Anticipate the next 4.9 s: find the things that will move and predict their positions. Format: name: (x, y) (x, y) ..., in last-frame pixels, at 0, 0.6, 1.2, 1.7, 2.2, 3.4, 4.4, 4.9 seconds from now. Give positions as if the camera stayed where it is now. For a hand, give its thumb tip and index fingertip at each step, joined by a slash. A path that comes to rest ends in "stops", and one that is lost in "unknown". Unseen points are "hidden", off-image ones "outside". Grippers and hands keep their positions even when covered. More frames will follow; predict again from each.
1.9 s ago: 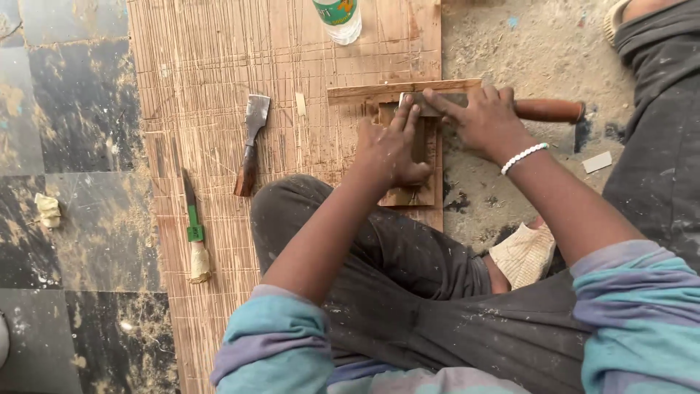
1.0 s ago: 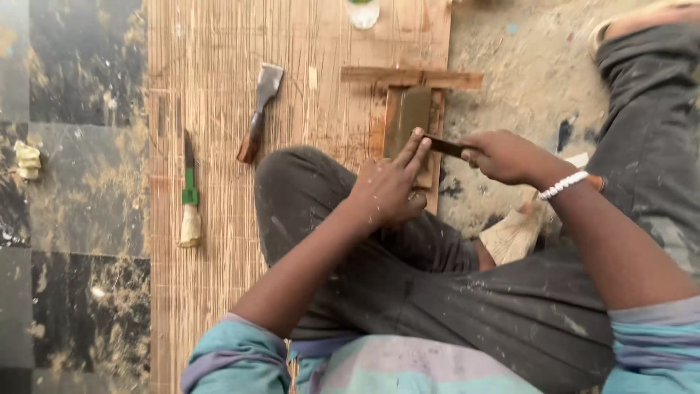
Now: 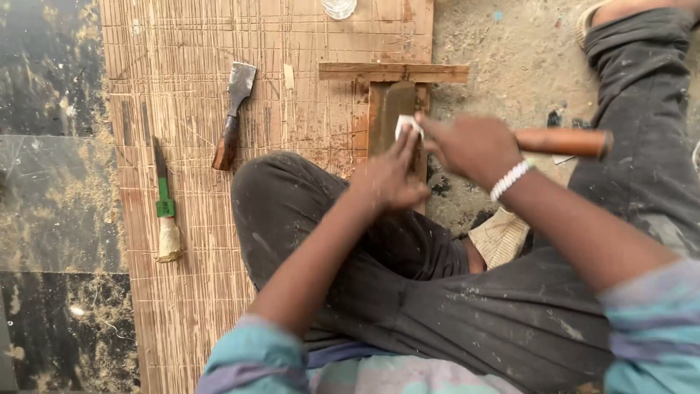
large chisel with reddish-brown wooden handle: (516, 138) (512, 118) (508, 127) (510, 113) (508, 91) (514, 121) (514, 114) (513, 100)
left hand: (429, 190)/(410, 125) (436, 189)/(413, 123) (436, 172)/(409, 109) (436, 162)/(413, 98) (435, 141)/(409, 77) (432, 158)/(411, 97) (426, 164)/(413, 92) (419, 158)/(414, 84)
right hand: (426, 151)/(424, 124) (428, 145)/(419, 112) (425, 134)/(421, 105) (425, 124)/(422, 95) (426, 101)/(417, 68) (426, 128)/(425, 92) (425, 122)/(424, 92) (425, 112)/(427, 78)

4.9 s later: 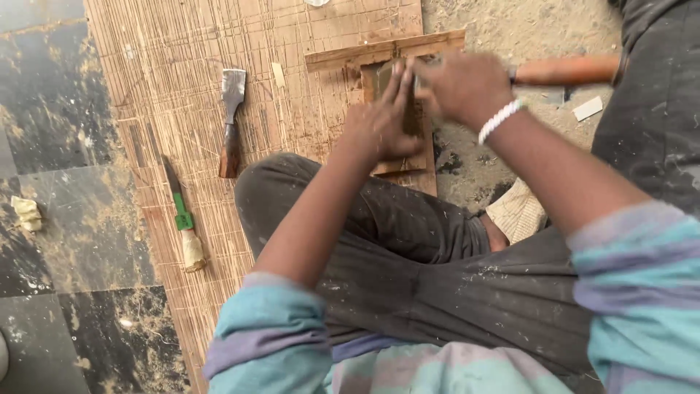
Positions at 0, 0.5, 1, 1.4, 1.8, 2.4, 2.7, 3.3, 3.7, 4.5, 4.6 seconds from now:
large chisel with reddish-brown wooden handle: (513, 74) (511, 73) (521, 82) (512, 103) (514, 151) (516, 112) (516, 120) (524, 168) (515, 136) (478, 171) (480, 161)
left hand: (420, 153)/(403, 75) (420, 159)/(407, 75) (421, 149)/(412, 80) (427, 162)/(405, 101) (430, 212)/(412, 141) (421, 171)/(402, 102) (423, 175)/(403, 114) (428, 219)/(414, 160) (426, 206)/(405, 136) (366, 97)/(386, 98) (376, 96)/(398, 103)
right hand: (419, 103)/(416, 67) (432, 105)/(422, 69) (439, 105)/(427, 71) (423, 129)/(418, 91) (429, 166)/(417, 132) (421, 136)/(413, 97) (419, 147)/(413, 106) (439, 183)/(423, 150) (420, 159)/(415, 127) (451, 166)/(445, 184) (463, 141)/(453, 176)

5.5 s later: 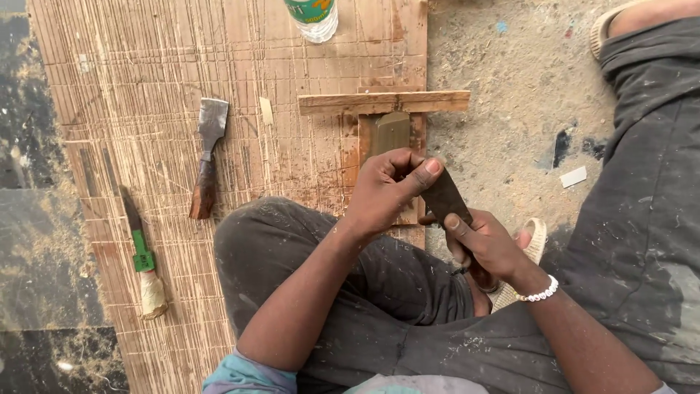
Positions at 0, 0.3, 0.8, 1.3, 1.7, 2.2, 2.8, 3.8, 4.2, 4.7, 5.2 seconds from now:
large chisel with reddish-brown wooden handle: (456, 217) (456, 217) (454, 211) (463, 206) (463, 205) (463, 204) (460, 208) (472, 198) (478, 190) (469, 193) (459, 188)
left hand: (433, 166)/(434, 176) (416, 154)/(423, 176) (433, 157)/(430, 170) (423, 154)/(435, 154) (439, 170)/(444, 140) (437, 168)/(435, 138) (440, 177)/(437, 159) (429, 172)/(443, 150) (435, 167)/(443, 153) (439, 161)/(437, 160) (428, 168)/(427, 159)
right hand: (449, 217)/(425, 222) (450, 207)/(429, 229) (447, 209)/(429, 225) (462, 198)/(437, 220) (462, 199)/(435, 223) (460, 198)/(435, 222) (469, 203)/(436, 216) (451, 210)/(464, 176) (457, 206)/(472, 184) (444, 200)/(462, 185) (431, 195)/(443, 174)

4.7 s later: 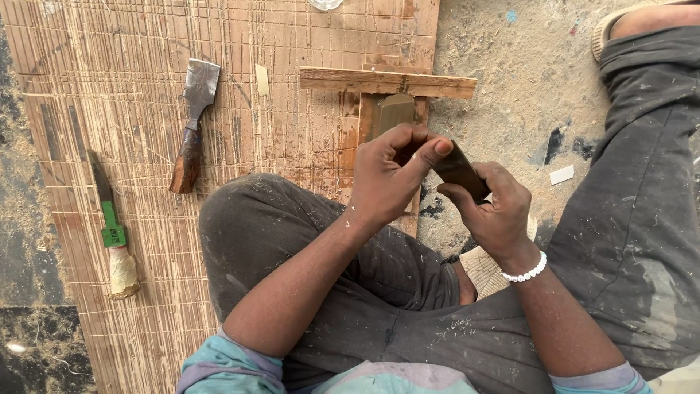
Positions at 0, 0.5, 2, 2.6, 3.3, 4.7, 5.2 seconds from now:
large chisel with reddish-brown wooden handle: (470, 184) (464, 178) (467, 213) (466, 214) (463, 216) (482, 130) (483, 130)
left hand: (447, 149)/(442, 147) (438, 154)/(433, 146) (449, 158)/(453, 121) (448, 156)/(446, 125) (445, 161)/(452, 127) (382, 188)/(381, 109) (390, 192)/(385, 99)
right hand: (441, 189)/(460, 175) (432, 183)/(446, 162) (488, 176)/(441, 175) (486, 175)/(441, 173) (482, 179)/(437, 176) (405, 127)/(391, 100) (421, 122)/(396, 83)

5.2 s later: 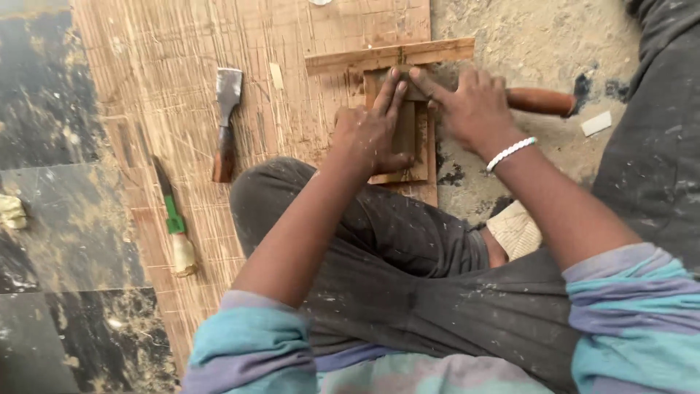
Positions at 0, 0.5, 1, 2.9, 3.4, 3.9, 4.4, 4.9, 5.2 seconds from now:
large chisel with reddish-brown wooden handle: (501, 96) (494, 86) (498, 62) (490, 134) (503, 121) (518, 105) (483, 86) (452, 69) (438, 62)
left hand: (412, 169)/(398, 84) (411, 162)/(393, 88) (412, 147)/(399, 79) unknown
right hand: (442, 103)/(407, 68) (437, 96)/(403, 76) (434, 87)/(403, 64) (488, 86)/(476, 57) unknown

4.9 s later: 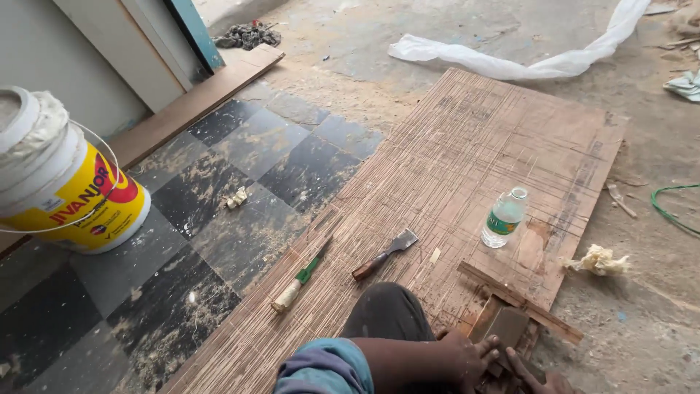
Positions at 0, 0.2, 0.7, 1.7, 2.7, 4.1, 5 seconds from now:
large chisel with reddish-brown wooden handle: (549, 369) (539, 357) (527, 373) outside outside outside outside
left hand: outside/(494, 351) (480, 391)/(502, 336) outside/(495, 353) outside/(509, 369) outside/(504, 369) outside/(507, 370) (504, 385)/(516, 335)
right hand: (521, 380)/(511, 347) (522, 367)/(516, 331) (517, 380)/(507, 350) outside/(515, 371) outside/(511, 373) outside/(517, 372) (535, 373)/(526, 339)

